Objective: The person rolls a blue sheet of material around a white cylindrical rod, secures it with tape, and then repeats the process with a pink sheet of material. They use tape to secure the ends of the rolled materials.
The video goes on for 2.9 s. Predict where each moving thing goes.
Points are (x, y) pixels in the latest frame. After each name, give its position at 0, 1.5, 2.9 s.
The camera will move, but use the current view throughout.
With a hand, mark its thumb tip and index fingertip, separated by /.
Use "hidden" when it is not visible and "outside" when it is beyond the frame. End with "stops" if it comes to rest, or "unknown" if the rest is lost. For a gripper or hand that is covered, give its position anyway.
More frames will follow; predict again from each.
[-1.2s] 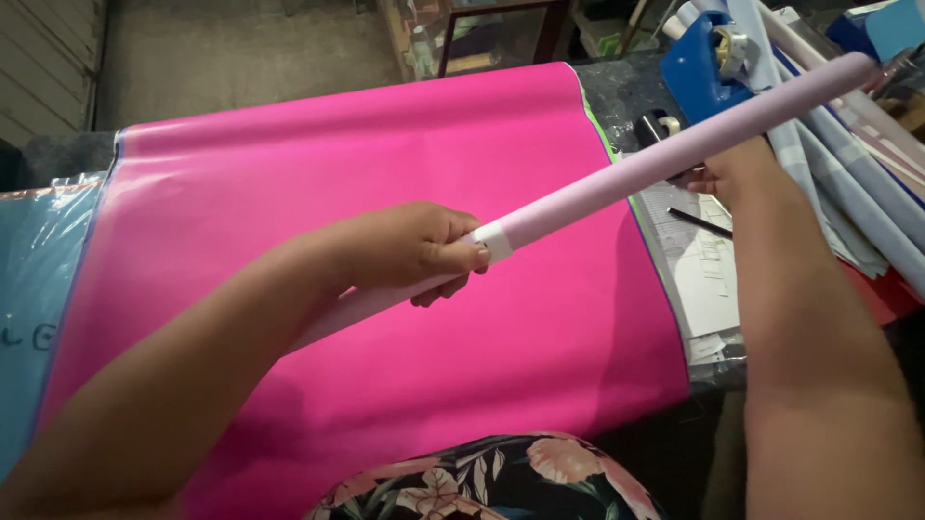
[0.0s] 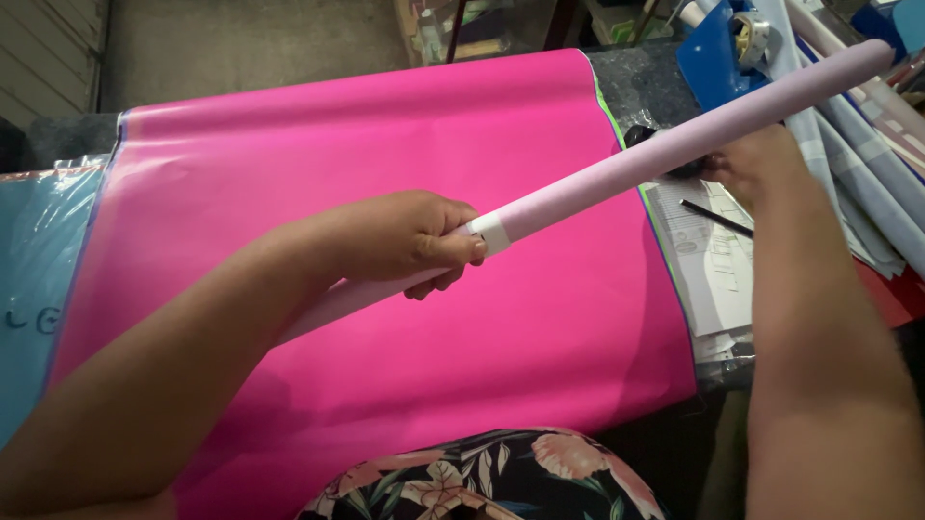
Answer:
left hand: (473, 258)/(466, 273) (488, 234)/(479, 262) (491, 249)/(493, 277)
right hand: (711, 146)/(710, 129) (524, 259)/(526, 245) (516, 247)/(518, 258)

